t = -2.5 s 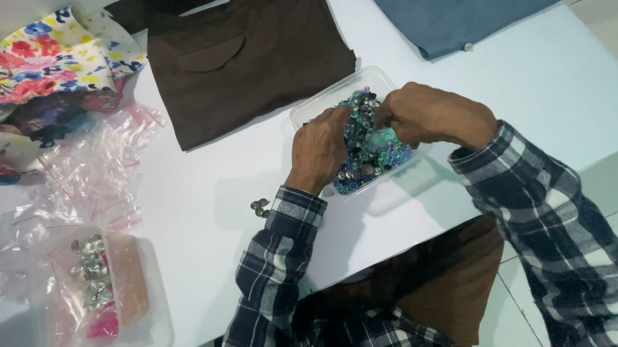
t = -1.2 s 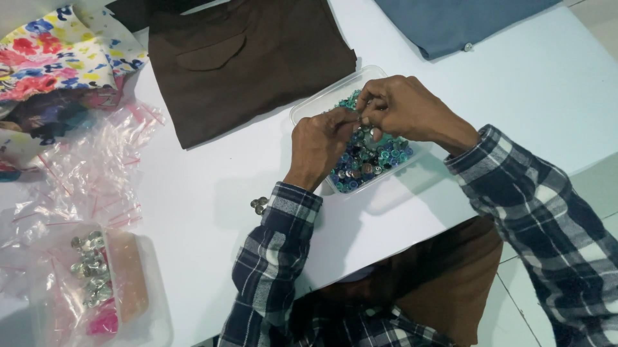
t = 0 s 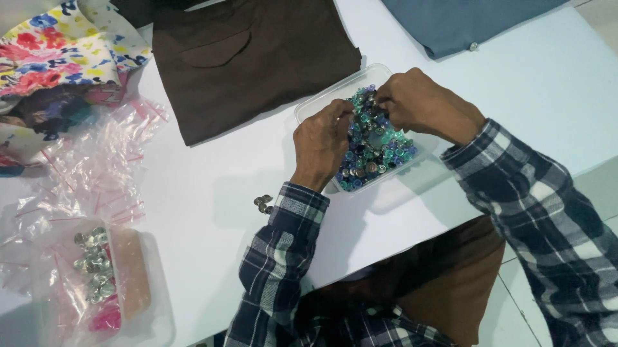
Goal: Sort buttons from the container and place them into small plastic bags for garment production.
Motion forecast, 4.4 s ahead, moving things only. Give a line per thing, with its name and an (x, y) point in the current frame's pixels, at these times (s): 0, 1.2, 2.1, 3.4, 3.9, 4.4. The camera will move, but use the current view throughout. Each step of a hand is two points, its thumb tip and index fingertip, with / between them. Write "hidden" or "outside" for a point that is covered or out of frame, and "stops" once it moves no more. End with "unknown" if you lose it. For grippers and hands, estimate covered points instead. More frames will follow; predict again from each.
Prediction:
left hand: (346, 117)/(351, 109) (342, 113)/(348, 104) (342, 110)/(345, 108) (346, 117)/(352, 107) (341, 109)/(348, 101) (337, 106)/(344, 98)
right hand: (388, 102)/(379, 98) (393, 100)/(376, 98) (367, 95)/(367, 103) (390, 132)/(374, 132) (377, 139)/(360, 139) (379, 114)/(363, 112)

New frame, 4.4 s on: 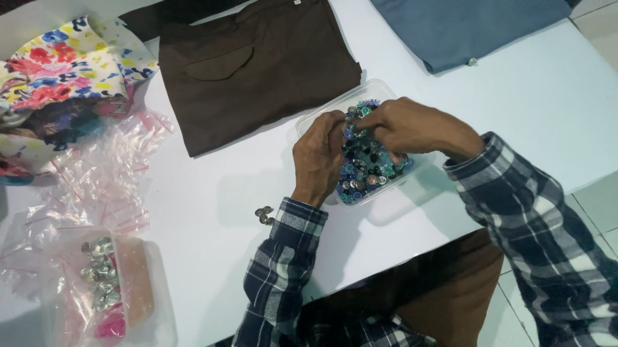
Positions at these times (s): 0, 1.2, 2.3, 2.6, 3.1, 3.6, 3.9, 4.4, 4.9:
right hand: (379, 133)/(364, 130) (397, 130)/(382, 123) (376, 131)/(378, 126) (369, 132)/(365, 127) (370, 126)/(366, 128) (372, 142)/(365, 139) (370, 130)/(362, 133) (371, 131)/(359, 125) (384, 124)/(376, 125)

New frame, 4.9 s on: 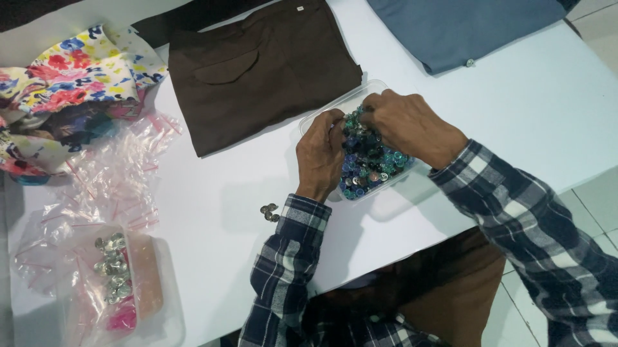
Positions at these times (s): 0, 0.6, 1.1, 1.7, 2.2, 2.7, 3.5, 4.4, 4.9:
dark metal button: hidden hidden (334, 112) (336, 110) (343, 113) (347, 116) (340, 114) stops
left hand: (337, 122)/(343, 116) (345, 121)/(349, 117) (326, 119)/(330, 111) (332, 115)/(335, 108) (337, 117)/(343, 108) (339, 124)/(348, 115) (331, 122)/(339, 113) stops
right hand: (382, 121)/(374, 123) (389, 131)/(381, 126) (386, 117)/(370, 116) (381, 121)/(375, 122) (371, 135)/(370, 135) (370, 127)/(361, 126) (365, 129)/(352, 127) (380, 146)/(362, 148) (371, 135)/(355, 139)

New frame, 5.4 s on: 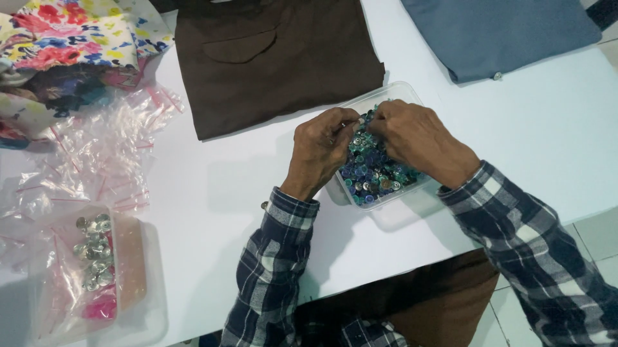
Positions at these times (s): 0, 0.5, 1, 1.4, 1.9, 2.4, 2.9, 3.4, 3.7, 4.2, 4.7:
left hand: (352, 124)/(361, 115) (353, 122)/(361, 114) (352, 120)/(359, 111) (353, 122)/(361, 113) (364, 141)/(375, 136) (363, 140)/(372, 133) stops
right hand: (385, 131)/(381, 135) (371, 138)/(371, 134) (374, 127)/(370, 122) (378, 119)/(375, 115) (397, 145)/(388, 140) (388, 159)/(390, 156) (399, 140)/(381, 137) (388, 153)/(387, 153) (383, 149)/(374, 148) (409, 175)/(387, 175) (407, 174)/(384, 167)

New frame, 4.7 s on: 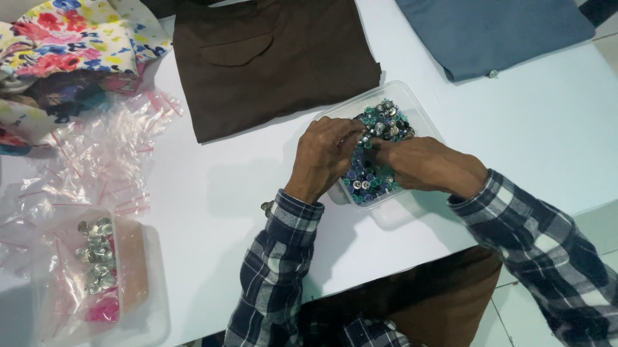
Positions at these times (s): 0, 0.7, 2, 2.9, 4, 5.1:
dark metal button: hidden hidden hidden (232, 262) (235, 256) (271, 230)
dark metal button: hidden hidden (375, 124) (303, 215) (271, 224) (279, 223)
left hand: (355, 136)/(367, 128) (355, 135)/(366, 129) (353, 136)/(363, 127) (288, 219)/(286, 218) (261, 231)/(262, 225) (265, 238)/(257, 231)
right hand: (402, 170)/(379, 164) (412, 166)/(386, 146) (386, 125)/(376, 118) (316, 217)/(302, 205) (279, 223)/(275, 220) (286, 230)/(282, 211)

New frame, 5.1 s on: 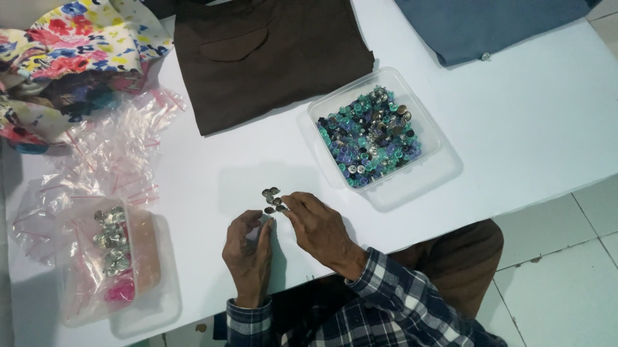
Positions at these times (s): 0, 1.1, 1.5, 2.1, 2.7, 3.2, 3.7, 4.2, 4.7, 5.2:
left hand: (268, 222)/(260, 215) (349, 146)/(358, 145) (350, 147)/(350, 138) (344, 138)/(356, 128) (346, 133)/(356, 123) (358, 127)/(363, 122) (361, 117)/(366, 116) (351, 113)/(360, 113) (349, 113)/(359, 114) (355, 113)/(364, 110)
right hand: (288, 214)/(283, 195) (381, 156)/(388, 145) (387, 148)/(385, 144) (390, 110)/(379, 113) (392, 134)/(386, 132) (402, 128)/(399, 130) (403, 130)/(405, 129) (385, 137)/(382, 137) (380, 124)/(371, 125) (383, 122)/(375, 117)

